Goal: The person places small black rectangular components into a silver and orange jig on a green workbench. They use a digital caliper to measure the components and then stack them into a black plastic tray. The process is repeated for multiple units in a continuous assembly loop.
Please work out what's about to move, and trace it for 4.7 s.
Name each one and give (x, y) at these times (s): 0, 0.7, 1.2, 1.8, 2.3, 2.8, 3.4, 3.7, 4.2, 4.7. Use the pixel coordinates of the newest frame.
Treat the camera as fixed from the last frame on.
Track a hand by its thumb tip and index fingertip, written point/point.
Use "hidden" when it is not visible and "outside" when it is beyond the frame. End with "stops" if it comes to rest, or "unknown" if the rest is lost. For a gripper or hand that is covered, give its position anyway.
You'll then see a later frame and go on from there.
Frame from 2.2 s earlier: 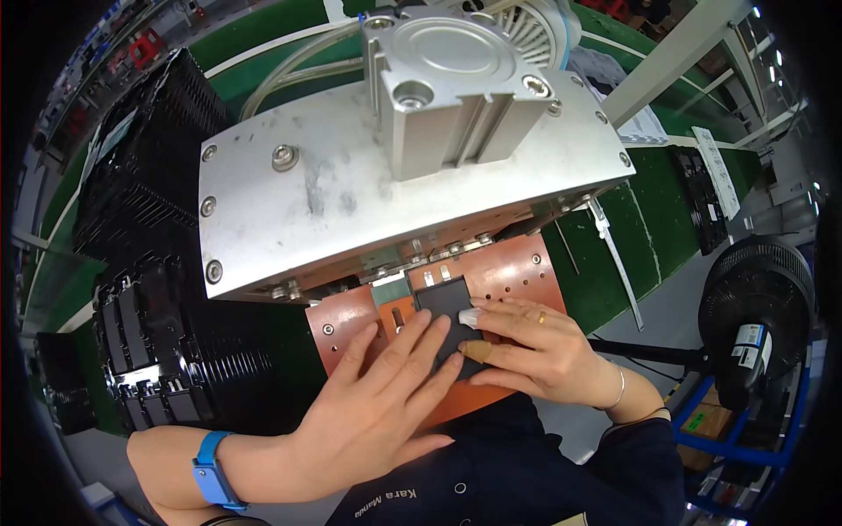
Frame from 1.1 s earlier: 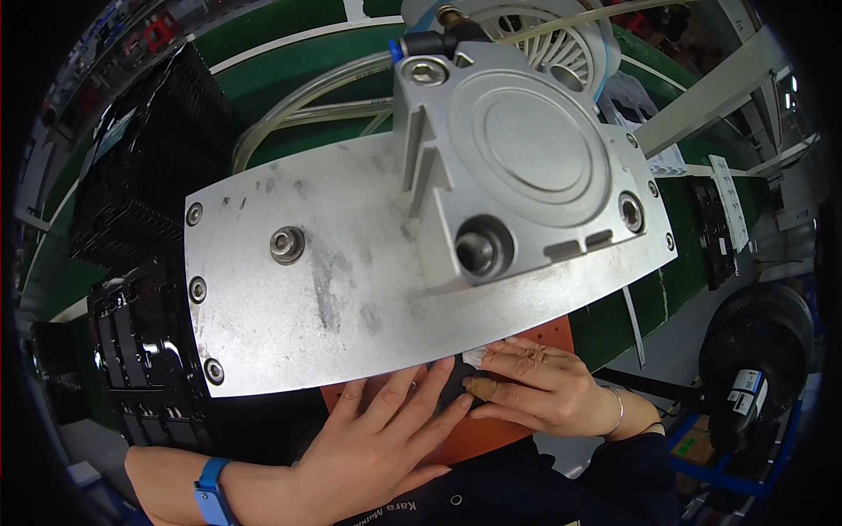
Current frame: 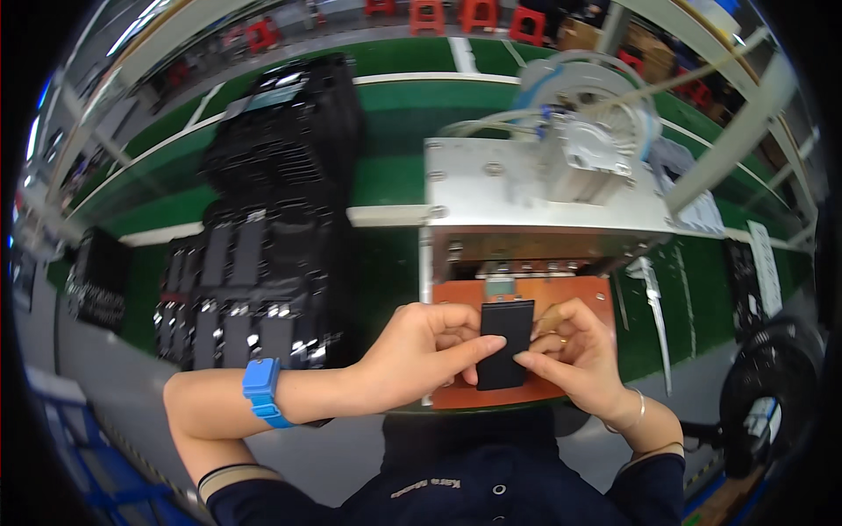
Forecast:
black rectangular battery cell: (504, 345) (216, 259) hidden hidden hidden hidden hidden hidden hidden hidden
black rectangular battery cell: (214, 256) (214, 256) (271, 238) (288, 213) (334, 230) (305, 233) (311, 225) (304, 223) (311, 228) (311, 228)
black rectangular battery cell: (237, 339) (237, 339) (243, 355) (407, 363) (563, 345) (535, 346) (531, 350) (530, 347) (526, 340) (524, 326)
left hand: (496, 346)/(486, 354) (251, 251)/(232, 225) (285, 241)/(256, 224) (291, 197)/(273, 224) (295, 213)/(276, 218) (282, 208)/(259, 221) (332, 232)/(305, 190) (313, 237)/(287, 194) (481, 419)/(506, 358) (490, 424)/(517, 351)
right hand: (523, 360)/(540, 329) (453, 413)/(455, 391) (264, 336)/(254, 329) (269, 343)/(261, 331) (580, 346)/(575, 340) (546, 326)/(540, 312) (535, 326)/(528, 307) (535, 327)/(530, 304) (533, 389)/(537, 359) (533, 375)/(542, 343)

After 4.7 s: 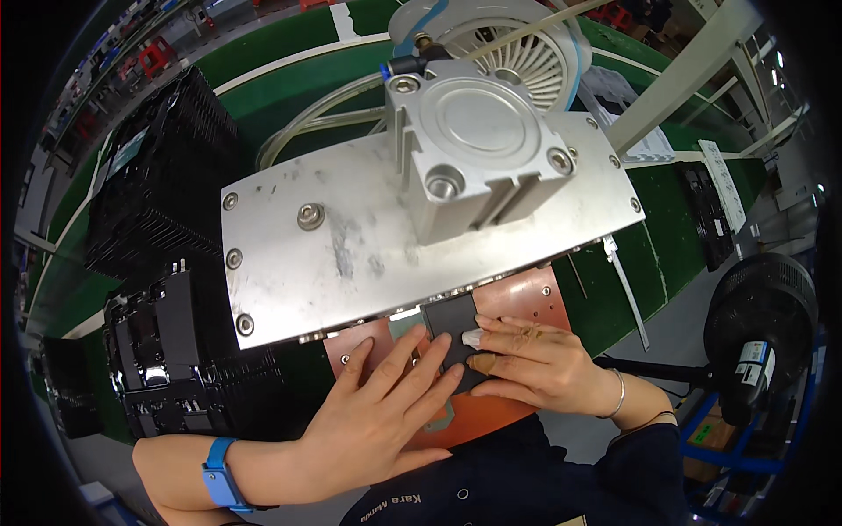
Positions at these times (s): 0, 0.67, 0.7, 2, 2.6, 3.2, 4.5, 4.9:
black rectangular battery cell: (178, 317) (178, 317) (178, 317) (176, 343) (478, 381) (470, 372) (465, 367) (457, 339)
black rectangular battery cell: (455, 339) (458, 356) (458, 355) (163, 329) (147, 348) stops
left hand: (445, 458)/(452, 376) (442, 458)/(456, 389) (441, 457)/(456, 389) (150, 338)/(133, 308) (159, 376)/(129, 332) (455, 468)/(469, 393) (458, 477)/(466, 399) (457, 463)/(459, 385)
right hand: (479, 395)/(480, 360) (488, 407)/(469, 373) (490, 413)/(468, 372) (209, 320)/(179, 309) (500, 379)/(472, 375) (481, 347)/(461, 325) (495, 414)/(489, 379) (485, 392)/(480, 357)

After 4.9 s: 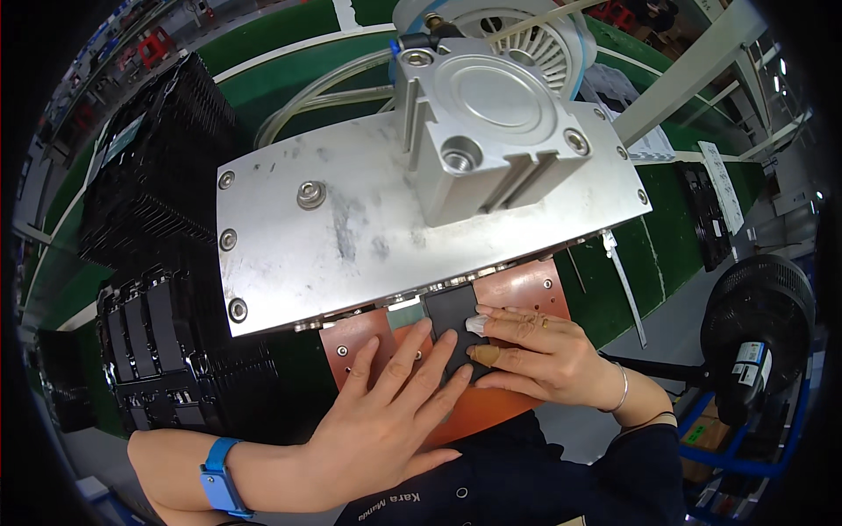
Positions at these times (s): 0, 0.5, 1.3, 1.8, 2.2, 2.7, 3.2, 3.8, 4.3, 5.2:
black rectangular battery cell: (457, 331) (462, 357) (462, 336) (404, 419) (170, 439) stops
black rectangular battery cell: (203, 432) (203, 432) (203, 432) (203, 432) (203, 432) (218, 442) (209, 449) (490, 363) (474, 375) (469, 375)
black rectangular battery cell: (151, 445) (151, 445) (151, 445) (151, 445) hidden hidden hidden (153, 420) (129, 411) (168, 329)
left hand: (455, 458)/(458, 378) (454, 463)/(459, 389) (469, 450)/(470, 384) (382, 422)/(373, 420) (164, 428)/(152, 405) (177, 410)/(170, 397) (168, 411)/(156, 390) (167, 428)/(148, 440) (131, 410)/(126, 438) (451, 464)/(467, 395)
right hand: (484, 386)/(480, 351) (487, 393)/(483, 358) (502, 338)/(503, 293) (449, 410)/(458, 375) (252, 426)/(234, 415) (222, 407)/(215, 401) (220, 414)/(201, 414) (523, 345)/(502, 339) (512, 343)/(496, 339) (481, 338)/(458, 326)

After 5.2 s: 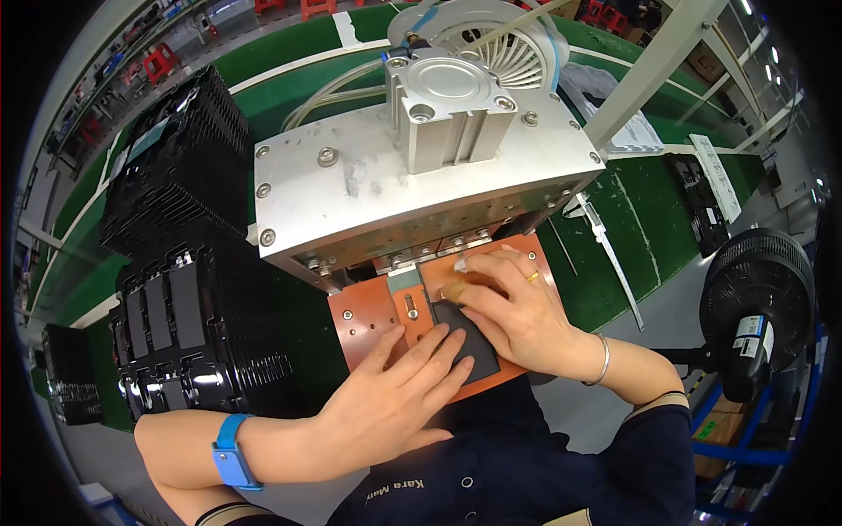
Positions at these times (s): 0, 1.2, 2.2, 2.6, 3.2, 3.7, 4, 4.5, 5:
black rectangular battery cell: (464, 342) (454, 303) (470, 312) (305, 387) (163, 406) (163, 407) hidden hidden hidden
black rectangular battery cell: (185, 305) (185, 305) (185, 305) (185, 305) (203, 296) (248, 359) (478, 318) (464, 330) (463, 329)
left hand: (450, 435)/(463, 363) (453, 424)/(457, 341) (446, 366)/(429, 347) (292, 386)/(283, 397) (169, 407)/(153, 382) (162, 412)/(150, 388) (163, 425)/(136, 377) (452, 432)/(468, 359) (454, 443)/(468, 366)
right hand: (475, 311)/(453, 297) (478, 358)/(472, 319) (494, 321)/(499, 290) (397, 367)/(377, 332) (214, 286)/(202, 280) (273, 334)/(245, 325) (497, 324)/(478, 309) (471, 305)/(456, 289) (468, 308)/(444, 289)

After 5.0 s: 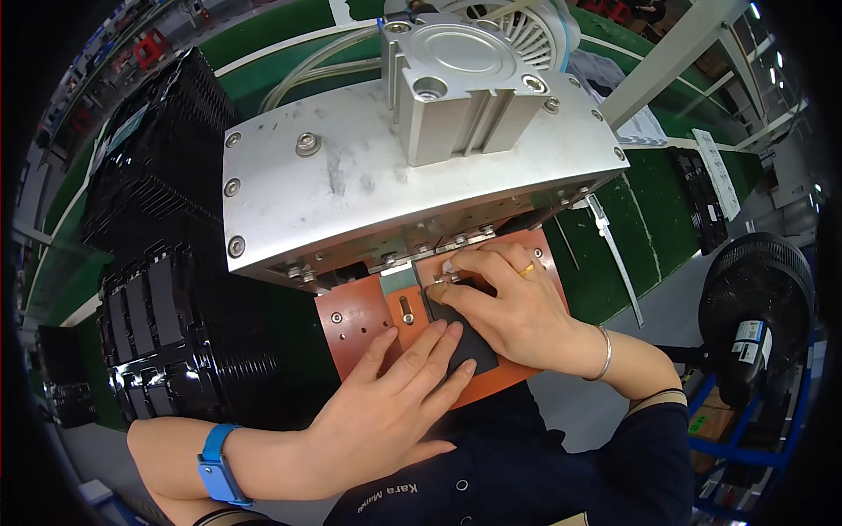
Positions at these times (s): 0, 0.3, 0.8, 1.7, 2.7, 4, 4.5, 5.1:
black rectangular battery cell: (460, 330) (458, 333) (446, 303) (450, 330) (435, 388) (363, 329) stops
digital caliper: (613, 252) (613, 252) (613, 252) (613, 252) (613, 252) (547, 297) stops
left hand: (451, 449)/(465, 369) (448, 451)/(463, 371) (449, 434)/(452, 346) (450, 435)/(451, 358) (421, 356)/(433, 393) (402, 334)/(409, 311) (407, 341)/(415, 314) (403, 335)/(409, 308)
right hand: (465, 306)/(441, 286) (473, 323)/(458, 291) (471, 358)/(467, 321) (471, 360)/(468, 328) (488, 412)/(501, 413) (531, 322)/(558, 270) (527, 325)/(553, 274) (532, 326)/(562, 275)

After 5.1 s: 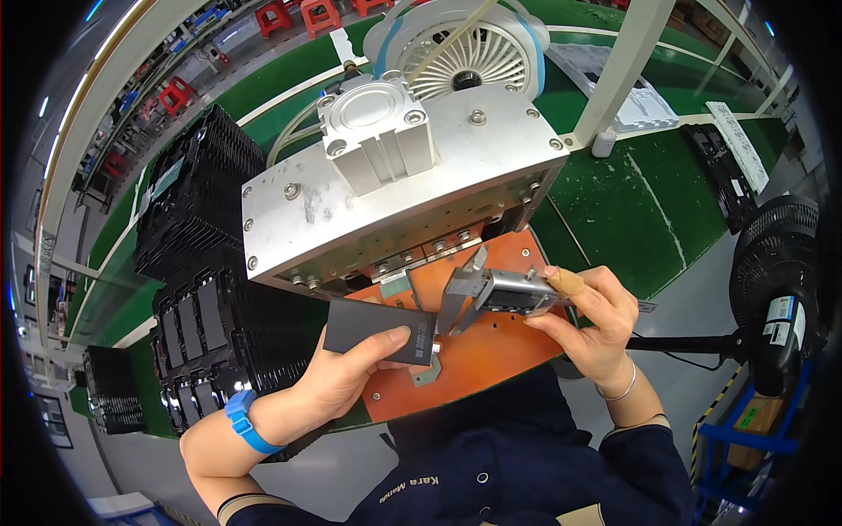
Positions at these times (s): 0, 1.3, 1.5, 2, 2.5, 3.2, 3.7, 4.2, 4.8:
black rectangular battery cell: (172, 338) (172, 338) (172, 338) (172, 338) (168, 336) (111, 354) (158, 357) (152, 373) (152, 373)
black rectangular battery cell: (205, 400) (205, 400) (205, 400) (205, 400) (211, 409) (143, 402) (185, 394) (176, 414) (176, 414)
black rectangular battery cell: (191, 329) (191, 329) (191, 329) (191, 329) (189, 325) (124, 344) (168, 346) (163, 365) (163, 365)
black rectangular battery cell: (185, 405) (185, 405) (185, 405) (185, 405) (185, 413) (129, 410) (171, 402) (166, 420) (166, 420)
black rectangular battery cell: (380, 333) (222, 405) (259, 388) (259, 385) (257, 387) (163, 385) (202, 380) (188, 406) (188, 406)
digital caliper: (529, 295) (646, 228) (636, 227) (597, 264) (597, 264) (597, 264) (597, 264) (597, 264) hidden
black plastic tray: (200, 364) (200, 364) (200, 364) (200, 364) (203, 365) (135, 370) (179, 368) (171, 388) (171, 388)
left hand: (400, 332)/(411, 311) (214, 408)/(204, 389) (244, 431)/(239, 387) (181, 412)/(176, 405) (180, 423)/(175, 407) (129, 429)/(125, 412) (170, 404)/(168, 404) (230, 417)/(209, 401) (226, 418)/(208, 407)
right hand: (522, 321)/(541, 269) (638, 224)/(648, 205) (625, 217)/(636, 203) (636, 265)/(643, 228) (682, 514)/outside outside (583, 486)/(563, 426) (549, 448)/(531, 381) (541, 362)/(528, 323)

